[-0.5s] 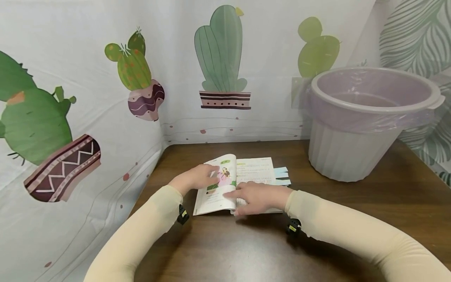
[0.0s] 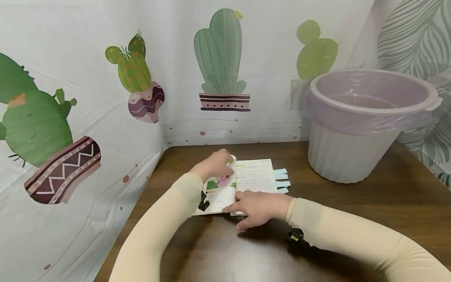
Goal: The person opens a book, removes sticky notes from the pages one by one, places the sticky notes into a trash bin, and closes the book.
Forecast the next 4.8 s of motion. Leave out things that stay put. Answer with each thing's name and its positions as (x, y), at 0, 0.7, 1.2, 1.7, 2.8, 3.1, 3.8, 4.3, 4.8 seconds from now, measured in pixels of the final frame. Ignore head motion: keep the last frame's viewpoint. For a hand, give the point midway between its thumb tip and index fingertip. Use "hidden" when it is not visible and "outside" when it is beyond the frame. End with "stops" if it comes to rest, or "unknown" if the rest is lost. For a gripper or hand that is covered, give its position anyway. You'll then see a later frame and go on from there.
left hand: (229, 167) (245, 165) (246, 169) (247, 166) (251, 162) (251, 164) (251, 166) (251, 172) (252, 173)
right hand: (225, 220) (228, 221) (249, 208) (267, 170) (270, 182) (274, 182) (275, 183) (273, 183) (270, 183)

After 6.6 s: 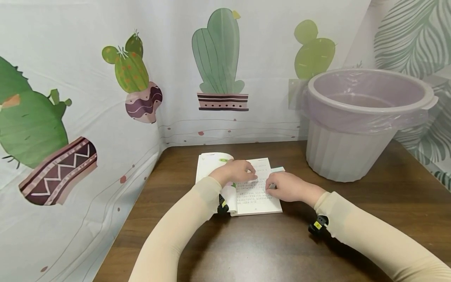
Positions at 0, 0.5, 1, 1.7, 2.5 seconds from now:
light blue sticky note: (270, 187) (269, 188) (270, 190) (272, 170) hidden
right hand: (262, 191) (261, 188) (264, 185) (267, 165) unknown

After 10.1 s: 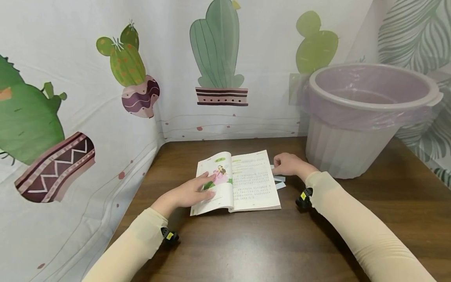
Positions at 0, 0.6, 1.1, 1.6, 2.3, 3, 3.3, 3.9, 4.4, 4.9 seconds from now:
right hand: (269, 171) (264, 171) (254, 170) (242, 175) (228, 173) (225, 175) (223, 177) (220, 180) (217, 181) (214, 185)

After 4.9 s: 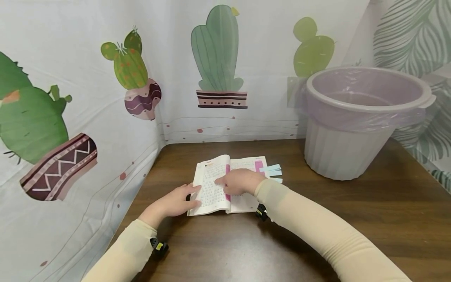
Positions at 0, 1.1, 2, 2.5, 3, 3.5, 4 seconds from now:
left hand: (196, 193) (208, 180) (224, 168) (240, 162) (244, 166) stops
right hand: (214, 185) (218, 191) (225, 207) (225, 207) (228, 210) (235, 217) (248, 196)

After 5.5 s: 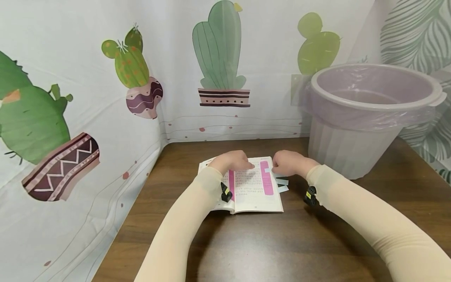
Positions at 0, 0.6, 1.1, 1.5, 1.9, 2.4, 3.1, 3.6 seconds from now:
light blue sticky note: (269, 170) (270, 170) (269, 170) (267, 173) (266, 176) (269, 179) (284, 146) (310, 68)
right hand: (271, 171) (270, 169) (266, 171) (265, 174) (262, 176) (265, 173) (280, 137) (311, 59)

